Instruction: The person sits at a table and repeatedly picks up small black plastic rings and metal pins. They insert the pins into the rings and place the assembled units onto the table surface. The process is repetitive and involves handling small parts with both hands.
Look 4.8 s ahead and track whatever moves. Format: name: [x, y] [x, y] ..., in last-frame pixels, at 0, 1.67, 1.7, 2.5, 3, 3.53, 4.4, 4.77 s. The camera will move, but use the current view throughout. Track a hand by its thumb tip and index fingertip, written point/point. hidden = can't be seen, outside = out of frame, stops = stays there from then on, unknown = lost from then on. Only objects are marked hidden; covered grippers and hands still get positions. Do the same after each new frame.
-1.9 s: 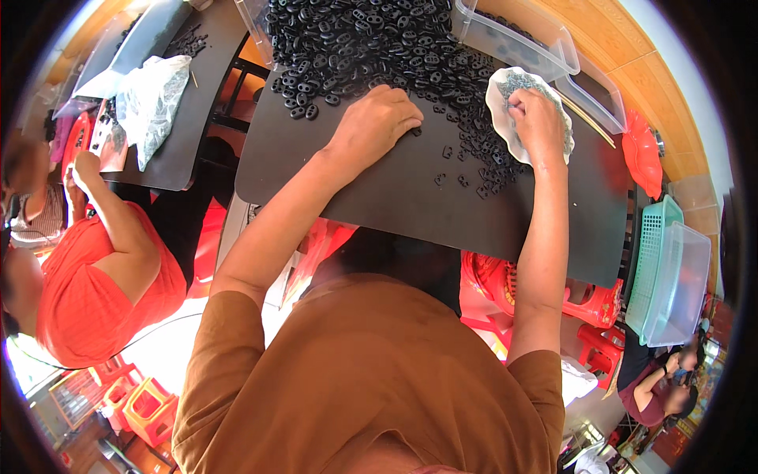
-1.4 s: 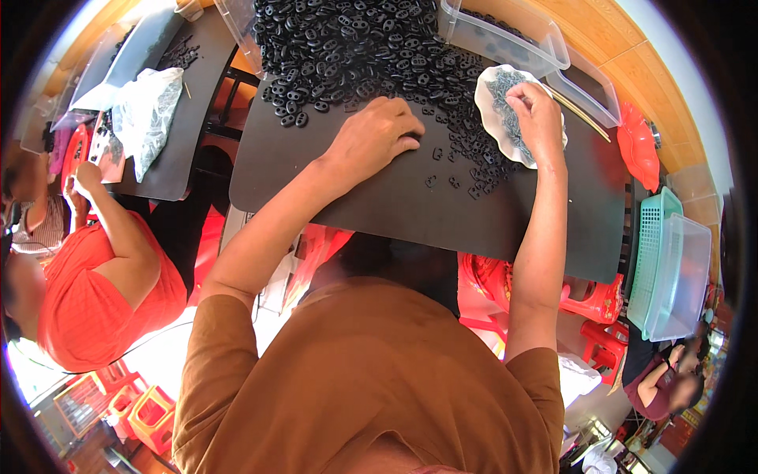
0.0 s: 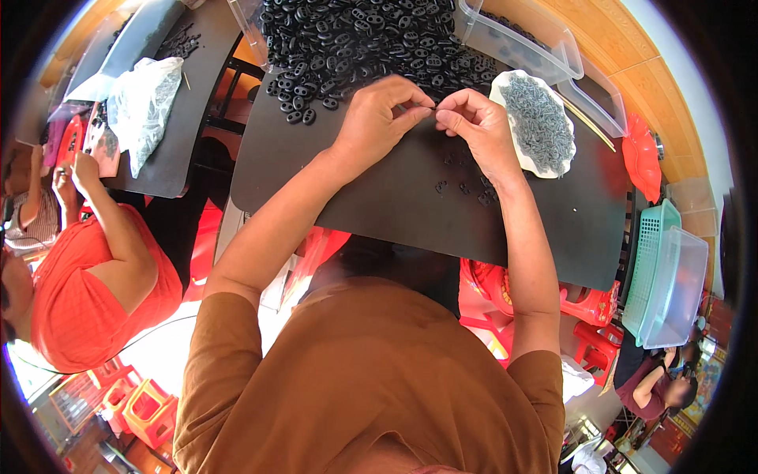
black oval plastic ring: hidden hidden hidden hidden hidden hidden [295, 116] [332, 113]
left hand: [422, 110]/[422, 101] [430, 110]/[427, 110] [430, 110]/[427, 110] [429, 109]/[429, 109] [430, 112]/[429, 112] [433, 107]/[432, 106] [294, 124]/[292, 103] [338, 118]/[342, 102]

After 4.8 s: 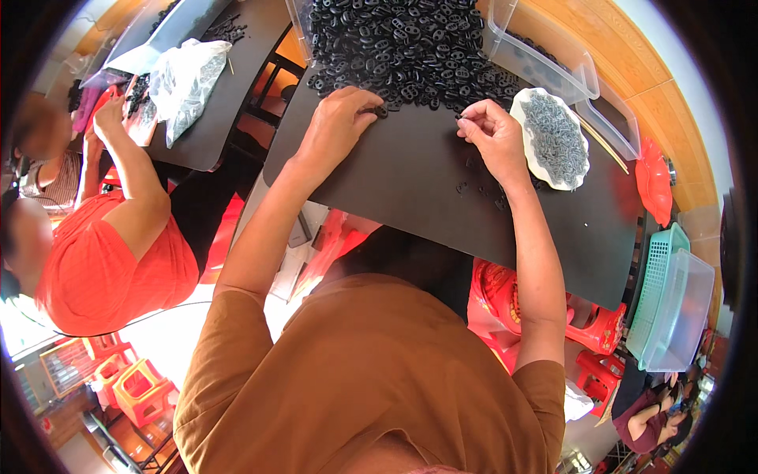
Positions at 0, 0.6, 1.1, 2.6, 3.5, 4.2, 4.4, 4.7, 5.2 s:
black oval plastic ring: [366, 111] [355, 132] [351, 134] [455, 111] [450, 119] stops
left hand: [371, 116]/[377, 102] [348, 138]/[359, 127] [348, 138]/[353, 128] [447, 114]/[451, 105] [442, 122]/[444, 115] stops

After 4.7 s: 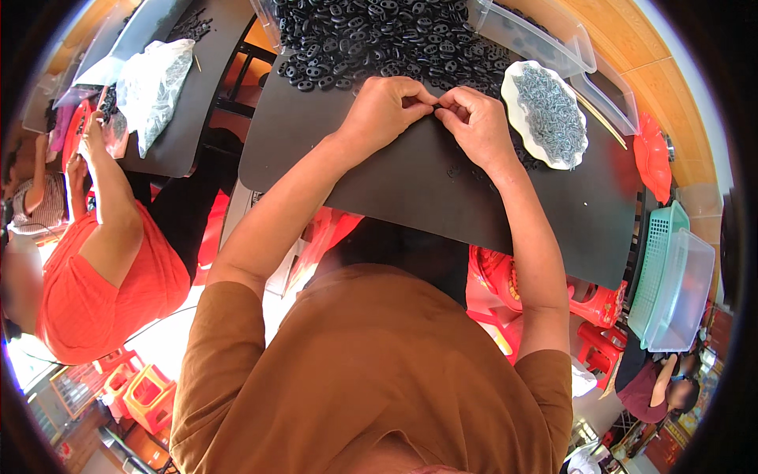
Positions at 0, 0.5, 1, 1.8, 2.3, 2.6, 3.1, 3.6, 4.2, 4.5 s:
black oval plastic ring: [436, 105] [436, 104] [434, 104] [438, 90] [443, 91] stops
left hand: [428, 107]/[431, 100] [429, 104]/[431, 98] [425, 102]/[429, 96] [428, 89]/[431, 86] [431, 86]/[439, 84] [435, 90]/[439, 86] [433, 94]/[436, 91] [441, 98]/[444, 90] [439, 96]/[441, 88] [437, 89]/[440, 86]
right hand: [441, 112]/[444, 106] [439, 110]/[444, 104] [439, 112]/[441, 106] [440, 95]/[439, 100] [454, 90]/[447, 98] [450, 94]/[446, 98] [449, 101]/[446, 86] [453, 96]/[451, 89] [456, 93]/[451, 93] [449, 99]/[448, 100]

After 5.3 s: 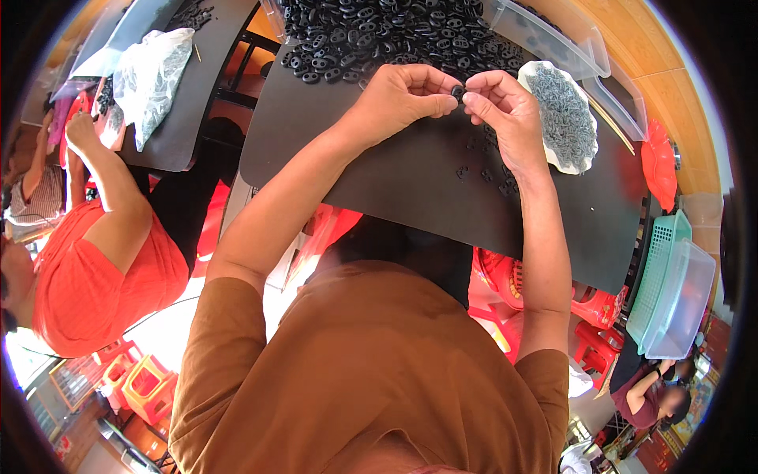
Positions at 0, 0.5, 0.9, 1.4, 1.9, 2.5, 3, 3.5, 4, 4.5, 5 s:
black oval plastic ring: [458, 92] [456, 102] [456, 102] [455, 104] stops
left hand: [451, 103]/[455, 89] [447, 108]/[450, 100] [446, 105]/[448, 98] [445, 108]/[449, 100] [448, 109]/[451, 103] [446, 113]/[449, 106] [445, 113]/[450, 103] [443, 112]/[443, 108] [447, 108]/[445, 105] stops
right hand: [467, 95]/[468, 87] [464, 106]/[466, 92] [465, 109]/[465, 91] [464, 110]/[466, 89] [465, 109]/[466, 88] [463, 113]/[465, 93] [459, 112]/[461, 95] [457, 113]/[460, 104] [459, 111]/[465, 106] [461, 111]/[464, 103] [457, 110]/[457, 91]

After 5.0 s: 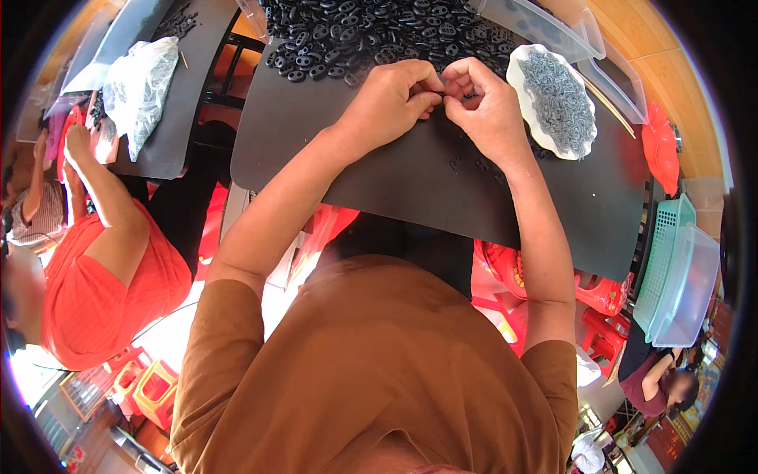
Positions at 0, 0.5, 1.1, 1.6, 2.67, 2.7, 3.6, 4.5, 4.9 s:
black oval plastic ring: [441, 95] [442, 98] [445, 94] [440, 96] [435, 78] [427, 69] hidden hidden hidden
left hand: [435, 95]/[436, 92] [435, 102]/[432, 96] [435, 98]/[432, 95] [433, 100]/[433, 92] [431, 83]/[433, 83] [428, 79]/[431, 80] [438, 95]/[439, 95] [442, 79]/[437, 75] [442, 84]/[431, 80]
right hand: [448, 99]/[446, 79] [447, 102]/[450, 89] [451, 101]/[459, 94] [449, 100]/[452, 96] [458, 100]/[462, 107] [460, 100]/[466, 109] [451, 99]/[450, 96] [450, 94]/[447, 78] [450, 97]/[444, 84]

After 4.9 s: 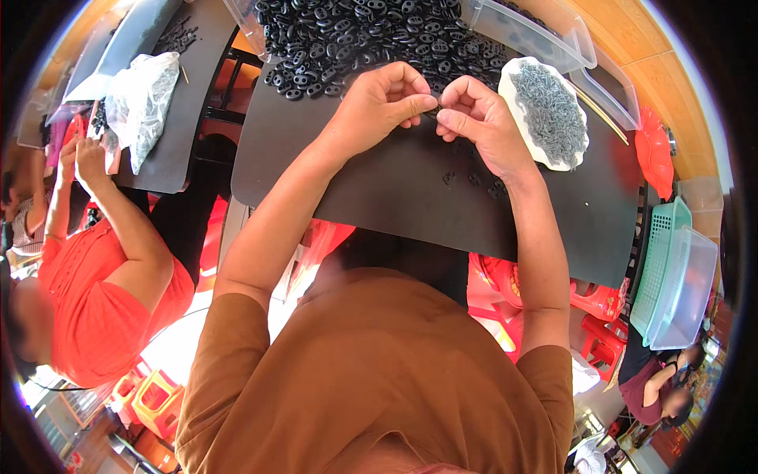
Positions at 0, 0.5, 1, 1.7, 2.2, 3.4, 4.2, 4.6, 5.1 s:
black oval plastic ring: [436, 100] [440, 92] [439, 98] [435, 108] [435, 105] [425, 118] [425, 117] [429, 109] [438, 104]
left hand: [435, 101]/[424, 97] [431, 100]/[427, 94] [426, 104]/[424, 97] [423, 114]/[420, 108] [420, 107]/[419, 103] [423, 120]/[430, 102] [422, 120]/[432, 107] [423, 111]/[430, 104] [428, 105]/[426, 102]
right hand: [443, 114]/[437, 101] [449, 97]/[450, 89] [439, 104]/[440, 91] [435, 112]/[435, 107] [438, 108]/[437, 103] [434, 120]/[433, 113] [439, 120]/[436, 118] [437, 111]/[440, 109] [435, 112]/[439, 102]

